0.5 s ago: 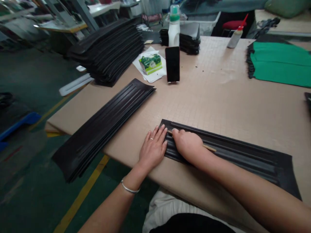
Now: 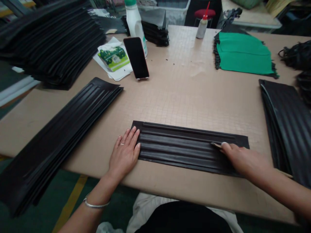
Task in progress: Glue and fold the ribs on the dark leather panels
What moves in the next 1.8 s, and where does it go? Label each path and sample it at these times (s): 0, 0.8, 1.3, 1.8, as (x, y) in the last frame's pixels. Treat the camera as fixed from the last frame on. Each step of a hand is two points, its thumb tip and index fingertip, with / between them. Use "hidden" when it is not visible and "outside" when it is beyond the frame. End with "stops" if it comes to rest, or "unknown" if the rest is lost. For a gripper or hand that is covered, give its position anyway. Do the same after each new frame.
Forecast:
small wooden-handled tool: (228, 150) (152, 134) (214, 144) (202, 146)
right hand: (228, 153)/(225, 154) (144, 138)/(151, 136) (212, 147)/(219, 148) (205, 153)/(209, 156)

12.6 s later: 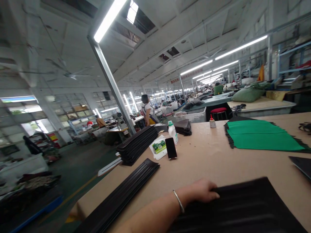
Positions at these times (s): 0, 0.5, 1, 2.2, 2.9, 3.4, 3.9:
dark ribbed leather panel: (233, 210) (208, 204) outside outside outside outside outside
left hand: (218, 199)/(214, 194) (186, 196)/(185, 194) outside (165, 218)/(169, 202) (168, 228)/(169, 208) (168, 229)/(169, 207) outside/(209, 222)

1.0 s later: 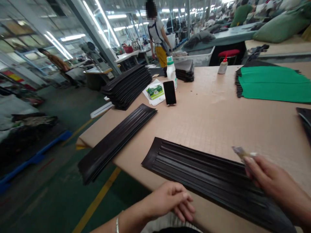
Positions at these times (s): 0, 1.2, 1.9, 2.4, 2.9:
small wooden-handled tool: hidden (255, 170) (278, 191) (270, 159) hidden
dark ribbed leather panel: (207, 176) (202, 174) (196, 171) (197, 171) (210, 175)
left hand: (188, 183)/(189, 192) (163, 150)/(166, 140) (166, 156)/(167, 144) (167, 157)/(167, 144) (202, 160)/(201, 153)

